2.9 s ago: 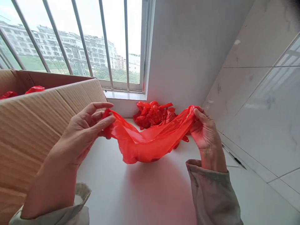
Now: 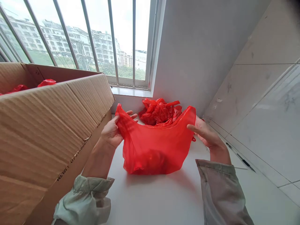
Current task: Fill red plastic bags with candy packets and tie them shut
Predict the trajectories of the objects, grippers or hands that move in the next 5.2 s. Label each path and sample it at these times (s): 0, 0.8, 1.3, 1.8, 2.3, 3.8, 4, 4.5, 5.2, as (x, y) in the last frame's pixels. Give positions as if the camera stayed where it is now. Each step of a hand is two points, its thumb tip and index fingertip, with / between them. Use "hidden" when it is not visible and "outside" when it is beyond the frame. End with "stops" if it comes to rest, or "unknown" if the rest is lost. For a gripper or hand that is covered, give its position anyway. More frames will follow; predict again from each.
red plastic bag with candy: (155, 147) (155, 147) (157, 149) (158, 140) (157, 153) (152, 162) (151, 163) (152, 165) (153, 157)
left hand: (121, 114)/(132, 113) (130, 116)/(136, 117) (141, 148)/(147, 135) (144, 118)/(146, 129) unknown
right hand: (186, 127)/(184, 115) (177, 131)/(177, 133) (175, 129)/(174, 124) (183, 114)/(180, 115) (169, 121)/(169, 119) (171, 127)/(171, 127) (169, 149)/(167, 150) (161, 129)/(159, 138) (163, 133)/(160, 133)

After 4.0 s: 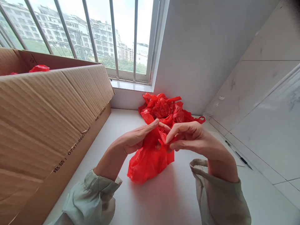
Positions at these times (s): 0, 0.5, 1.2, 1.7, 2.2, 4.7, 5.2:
red plastic bag with candy: (150, 157) (151, 160) (152, 151) (151, 152) (150, 157) hidden hidden
left hand: (164, 126)/(166, 138) (155, 143)/(160, 141) (157, 132)/(156, 132) (148, 137)/(147, 139) (128, 153)/(127, 155) unknown
right hand: (169, 144)/(167, 144) (161, 124)/(159, 133) (163, 128)/(160, 128) (165, 133)/(164, 134) (171, 143)/(171, 144) (150, 101)/(148, 102) (175, 127)/(185, 120)

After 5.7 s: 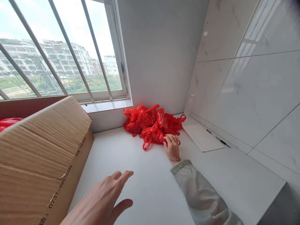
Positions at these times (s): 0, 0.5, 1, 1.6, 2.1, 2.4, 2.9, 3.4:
red plastic bag with candy: (168, 126) (168, 134) (150, 159) (142, 181) (147, 179) (149, 174) (152, 179) (151, 169)
left hand: (126, 202)/(130, 174) (122, 183)/(125, 168) (117, 169)/(116, 160) (141, 178)/(136, 178) (132, 174)/(138, 170) (124, 173)/(127, 170) (135, 177)/(135, 162) (112, 162)/(119, 163)
right hand: (165, 142)/(163, 139) (178, 134)/(177, 133) (157, 166)/(156, 165) (149, 180)/(146, 182) (151, 169)/(149, 169) (160, 162)/(161, 163) (154, 168)/(157, 170) (168, 151)/(168, 150)

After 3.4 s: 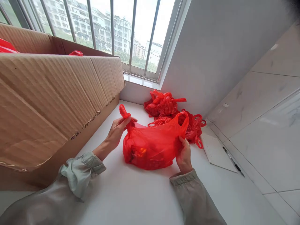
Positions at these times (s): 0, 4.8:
red plastic bag with candy: (152, 147) (145, 149)
left hand: (133, 116)/(136, 122) (145, 140)/(141, 135)
right hand: (179, 137)/(178, 136) (154, 142)/(154, 143)

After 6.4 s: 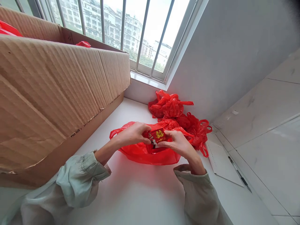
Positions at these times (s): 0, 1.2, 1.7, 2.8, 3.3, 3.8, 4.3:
red and gold candy packet: (157, 137) (159, 140) (159, 142) (156, 135) (157, 137) (160, 140) (162, 142)
right hand: (158, 144)/(156, 142) (163, 132)/(163, 129) (164, 132)/(165, 135) (161, 138)/(159, 140) (159, 136)/(159, 140) (164, 138)/(171, 142) (167, 139)/(171, 142)

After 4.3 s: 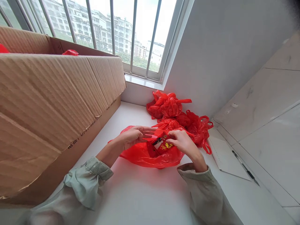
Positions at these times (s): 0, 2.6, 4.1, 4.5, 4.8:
red and gold candy packet: (163, 144) (159, 143) stops
left hand: (142, 140)/(156, 132) (141, 138)/(139, 140) (141, 138)/(142, 140) (143, 137)/(148, 134) (153, 137)/(154, 131)
right hand: (168, 140)/(172, 144) (165, 138)/(164, 142) (161, 139)/(160, 142) stops

